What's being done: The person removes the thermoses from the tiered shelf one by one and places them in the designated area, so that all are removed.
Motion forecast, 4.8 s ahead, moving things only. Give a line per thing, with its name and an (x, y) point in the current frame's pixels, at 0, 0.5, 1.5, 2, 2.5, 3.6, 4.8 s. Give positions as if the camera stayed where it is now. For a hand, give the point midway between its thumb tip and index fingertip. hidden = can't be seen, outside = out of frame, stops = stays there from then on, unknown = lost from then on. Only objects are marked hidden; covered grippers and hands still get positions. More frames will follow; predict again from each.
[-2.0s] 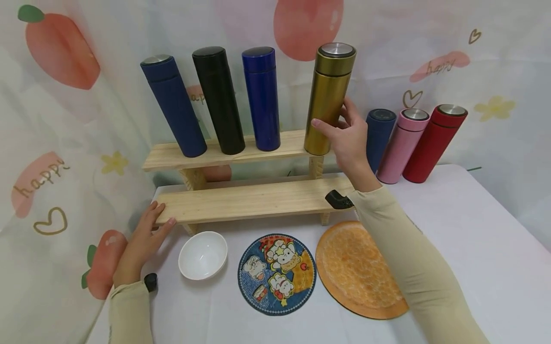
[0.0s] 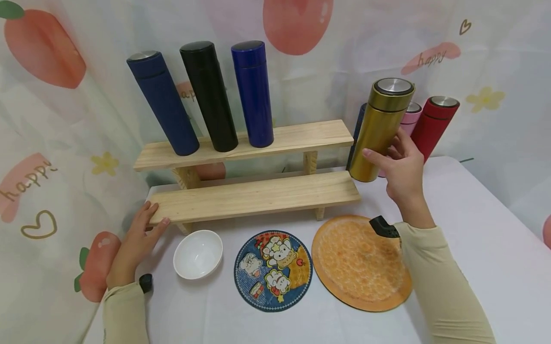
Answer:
gold thermos: (379, 131) (389, 140) (378, 159) (379, 161) (379, 162) (375, 159) (375, 159)
right hand: (382, 135) (394, 142) (386, 159) (386, 161) (385, 163) (415, 132) (331, 130)

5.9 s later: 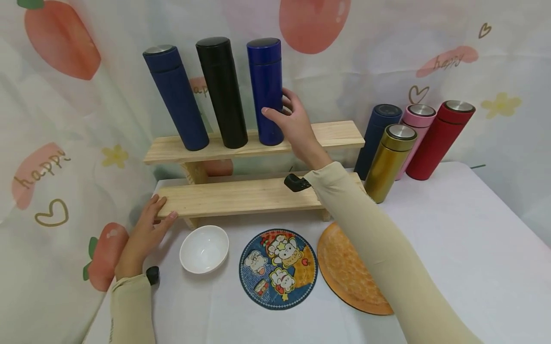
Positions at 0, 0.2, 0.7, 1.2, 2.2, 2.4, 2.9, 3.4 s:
glossy royal blue thermos: (268, 93) (267, 93) (267, 93) (277, 89) (318, 104) (327, 109) (352, 119) (387, 127)
right hand: (282, 99) (278, 95) (277, 97) (286, 94) (327, 109) (336, 114) (360, 125) (392, 132)

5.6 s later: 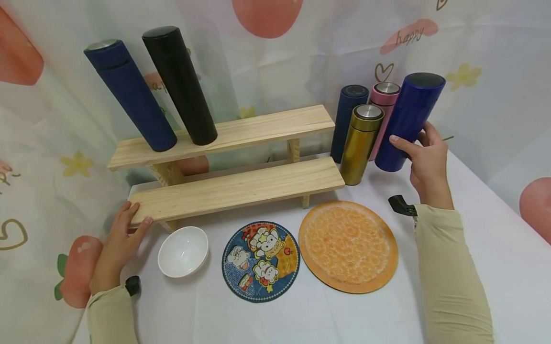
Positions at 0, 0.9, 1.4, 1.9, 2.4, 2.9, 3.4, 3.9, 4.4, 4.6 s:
glossy royal blue thermos: (407, 122) (390, 137) (390, 139) (389, 138) (382, 141) stops
right hand: (411, 124) (397, 140) (395, 141) (399, 139) (434, 124) (401, 112) (345, 129) (293, 129) (258, 119) (246, 113)

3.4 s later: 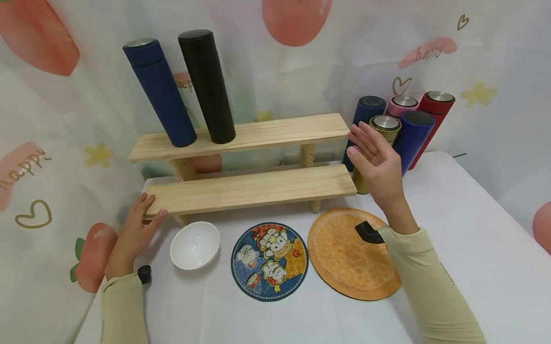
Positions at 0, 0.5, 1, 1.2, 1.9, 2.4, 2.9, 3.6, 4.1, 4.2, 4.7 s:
black thermos: (209, 87) (209, 87) (209, 87) (209, 87) (209, 87) (209, 87) (209, 87) (210, 87) (213, 88) (214, 87) (229, 82)
right hand: (363, 137) (312, 134) (279, 122) (268, 115) (238, 96) (229, 93) (221, 86) (221, 88) (224, 89) (225, 89) (239, 84)

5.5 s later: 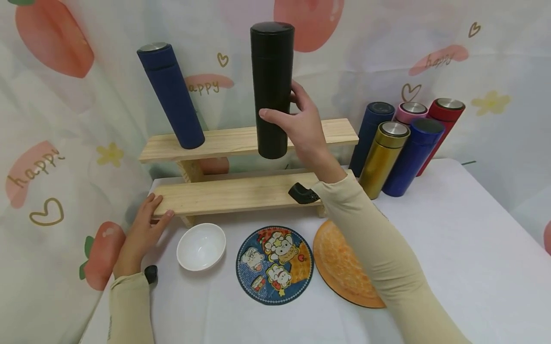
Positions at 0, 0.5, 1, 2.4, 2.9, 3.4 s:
black thermos: (272, 91) (296, 100) (310, 109) (344, 126) (355, 127) (364, 128)
right hand: (281, 95) (303, 104) (318, 113) (348, 130) (358, 131) (365, 133)

